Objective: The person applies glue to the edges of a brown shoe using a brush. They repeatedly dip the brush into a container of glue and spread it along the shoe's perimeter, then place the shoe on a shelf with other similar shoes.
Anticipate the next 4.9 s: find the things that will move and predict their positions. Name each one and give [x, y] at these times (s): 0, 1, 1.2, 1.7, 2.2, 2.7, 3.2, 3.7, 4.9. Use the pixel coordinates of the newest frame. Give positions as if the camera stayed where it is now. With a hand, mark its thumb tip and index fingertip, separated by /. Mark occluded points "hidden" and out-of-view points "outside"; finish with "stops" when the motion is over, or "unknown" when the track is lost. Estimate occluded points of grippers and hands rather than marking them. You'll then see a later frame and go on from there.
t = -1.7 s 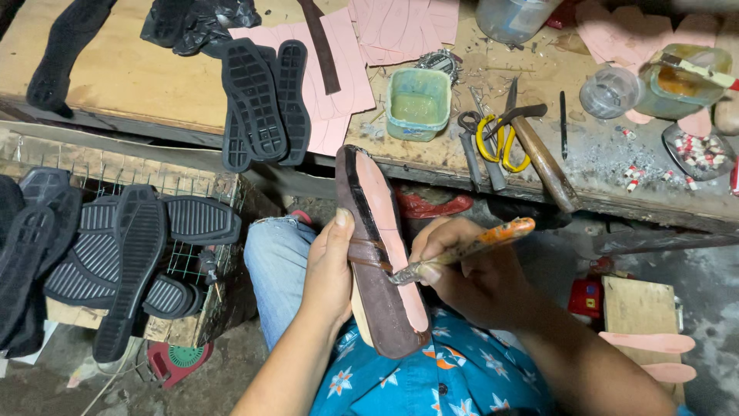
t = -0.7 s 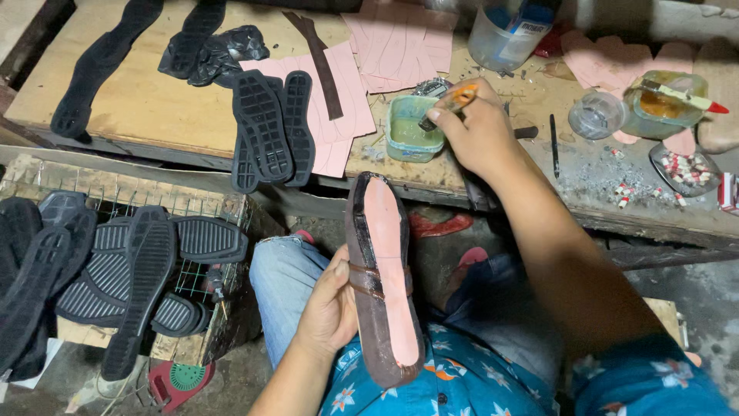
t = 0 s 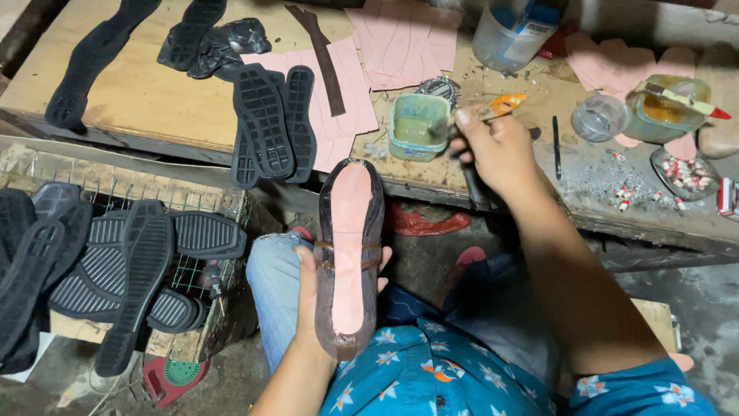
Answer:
brown shoe with pink insole on a last: [349, 258] [381, 251] [379, 252] [372, 249] [370, 244] [374, 246] stops
orange-handled glue brush: [480, 114] [462, 240] [464, 259] [455, 283] [468, 291] [458, 298] [464, 312] [481, 304] [477, 320]
left hand: [298, 254]/[362, 239] [357, 252]/[362, 216] [354, 252]/[359, 217] [347, 249]/[351, 215] [350, 253]/[348, 212] [355, 256]/[349, 212] [353, 253]/[347, 211] [356, 249]/[356, 212] [353, 240]/[360, 210]
right hand: [466, 112]/[458, 118] [431, 260]/[431, 243] [429, 274]/[430, 261] [418, 287]/[421, 270] [433, 298]/[431, 275] [426, 298]/[428, 284] [430, 308]/[428, 297] [448, 305]/[449, 283] [442, 320]/[441, 305]

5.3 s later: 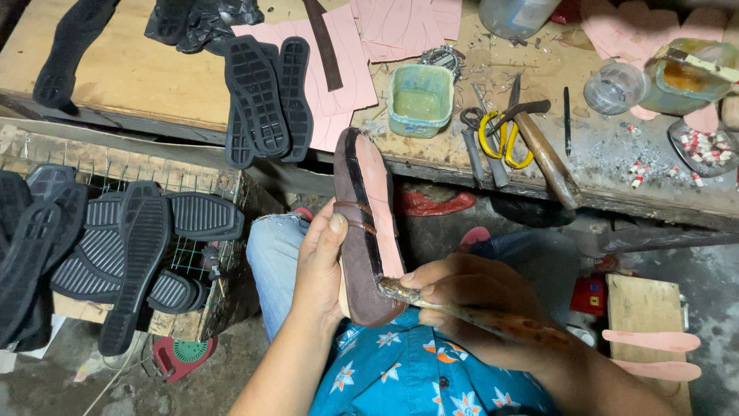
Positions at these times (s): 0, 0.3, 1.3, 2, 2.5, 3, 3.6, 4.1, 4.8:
brown shoe with pink insole on a last: [367, 226] [379, 236] [382, 255] [368, 250] [362, 257] [358, 258] [366, 252] [366, 250] [381, 257]
orange-handled glue brush: [471, 314] [489, 315] [545, 305] [498, 300] [494, 296] [487, 296] [489, 276] [482, 280] [471, 271]
left hand: [338, 218]/[354, 194] [348, 223]/[375, 211] [377, 280]/[384, 218] [364, 317]/[372, 212] [342, 314]/[376, 222] [337, 295]/[380, 231] [348, 285]/[387, 244] [343, 276]/[385, 242] [325, 255]/[380, 239]
right hand: [422, 319]/[435, 297] [440, 321]/[451, 296] [468, 304]/[484, 273] [436, 298]/[446, 271] [434, 296]/[442, 269] [434, 298]/[444, 271] [440, 277]/[448, 251] [436, 282]/[441, 257] [428, 274]/[431, 256]

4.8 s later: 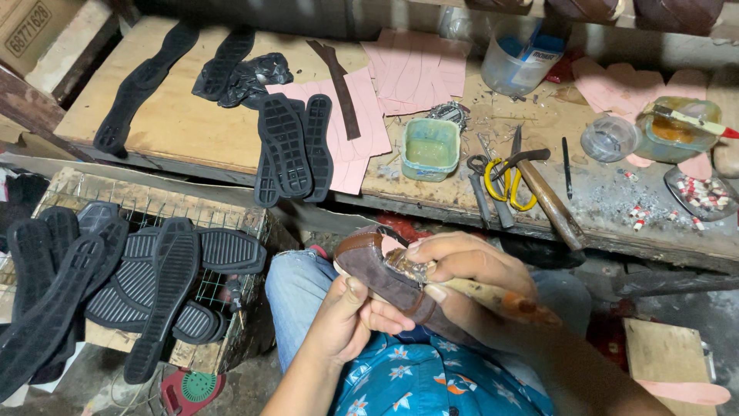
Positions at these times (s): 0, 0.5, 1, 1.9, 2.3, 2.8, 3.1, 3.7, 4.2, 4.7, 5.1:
brown shoe with pink insole on a last: [398, 283] [399, 283] [396, 283] [389, 275] [385, 273] [391, 266] [365, 266] [340, 274] [364, 266] [399, 262] [405, 257]
orange-handled glue brush: [471, 289] [455, 269] [452, 270] [447, 267] [448, 271] [476, 126] [439, 133] [471, 140] [513, 184] [525, 246] [541, 252]
left hand: [352, 279]/[397, 268] [351, 274]/[395, 269] [349, 270]/[392, 268] [346, 268]/[390, 270] [345, 266]/[388, 269] [330, 264]/[365, 265] [308, 253]/[341, 236] [302, 244]/[345, 238] [337, 255]/[351, 217] [385, 268]/[382, 210] [400, 277]/[383, 207]
right hand: [437, 292]/[439, 276] [426, 271]/[422, 255] [420, 274]/[419, 262] [416, 271]/[415, 258] [421, 271]/[417, 263] [452, 148]/[455, 135] [430, 150]/[437, 135] [456, 150]/[456, 150] [484, 199]/[483, 175] [471, 238]/[489, 213] [484, 243]/[512, 218]

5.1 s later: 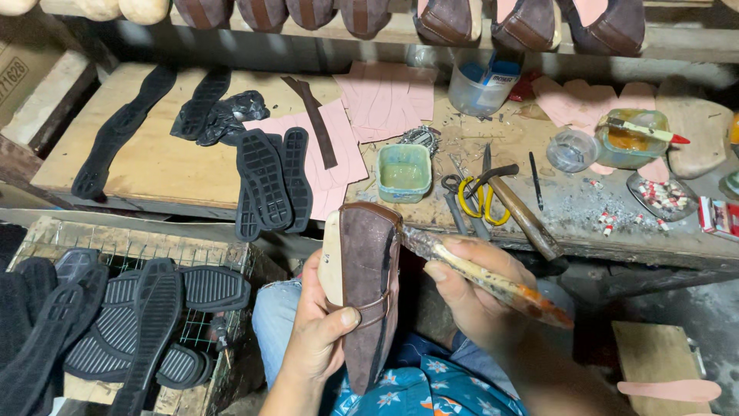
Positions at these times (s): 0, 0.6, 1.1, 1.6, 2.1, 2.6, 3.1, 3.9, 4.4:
brown shoe with pink insole on a last: [364, 291] [363, 291] [364, 296] [358, 300] [355, 301] [352, 298] [351, 301] [341, 310] [325, 279]
orange-handled glue brush: [485, 277] [472, 291] [475, 290] [463, 288] [452, 290] [439, 302] [438, 300] [422, 279] [401, 341]
left hand: [355, 313]/[343, 243] [357, 309]/[341, 243] [355, 312]/[341, 248] [345, 304]/[339, 249] [341, 296]/[341, 253] [337, 290]/[338, 253] [337, 289]/[340, 255] [317, 270]/[357, 279] [297, 251]/[326, 214]
right hand: [435, 272]/[457, 248] [425, 279]/[446, 257] [430, 274]/[446, 254] [422, 277]/[434, 257] [417, 282]/[422, 263] [408, 299]/[407, 277] [409, 298]/[405, 278] [394, 291]/[388, 277] [368, 353]/[361, 333]

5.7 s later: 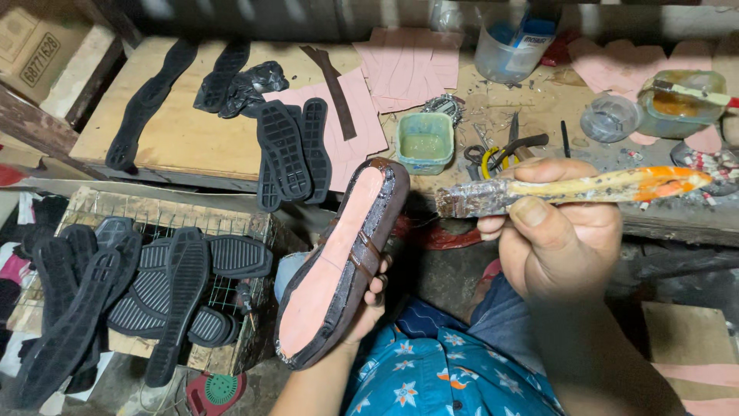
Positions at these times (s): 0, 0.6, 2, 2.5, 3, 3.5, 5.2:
brown shoe with pink insole on a last: [342, 263] [336, 257] [361, 264] [365, 269] [331, 275] [348, 285] outside
orange-handled glue brush: [572, 188] [539, 189] [474, 223] [491, 208] [455, 168] [451, 175] [451, 175]
left hand: [315, 248]/[372, 238] [314, 242]/[360, 232] [336, 238]/[351, 203] [322, 241]/[353, 214] [311, 258]/[338, 237] [314, 264]/[334, 244] [413, 184]/[401, 187]
right hand: [527, 203]/[528, 185] [482, 202]/[488, 183] [423, 256]/[416, 231] [426, 225]/[432, 210] [441, 181]/[471, 138] [451, 264]/[428, 184] outside

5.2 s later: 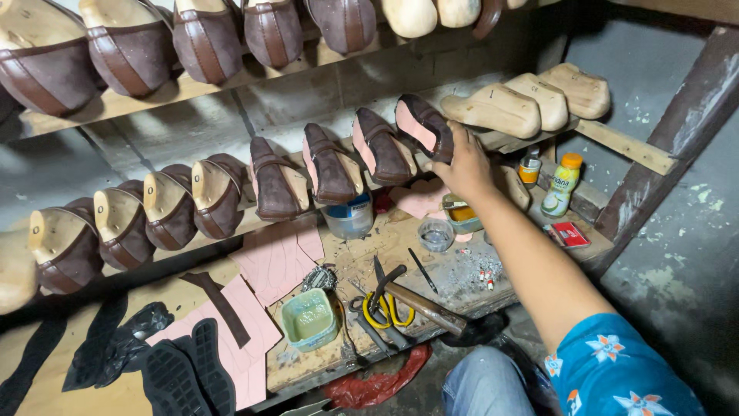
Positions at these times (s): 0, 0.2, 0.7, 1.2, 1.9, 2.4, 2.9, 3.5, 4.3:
brown shoe with pink insole on a last: [424, 127] [423, 130] [416, 145] stops
orange-handled glue brush: [345, 333] [345, 333] [345, 333] [345, 333] [345, 333] [340, 310] [335, 286] [305, 295] [332, 293]
brown shoe with pink insole on a last: [218, 196] [218, 196] [218, 196] [204, 180] outside outside outside outside [251, 377]
left hand: [282, 392]/[276, 398] [280, 411]/outside outside outside outside outside outside outside outside
right hand: [432, 166]/[452, 121] [429, 175]/[451, 125] [162, 329]/[133, 287] [96, 269]/[74, 236] outside [302, 367]/[314, 342] [277, 334]/[287, 325] [241, 358]/[250, 343] [277, 353]/[281, 353]

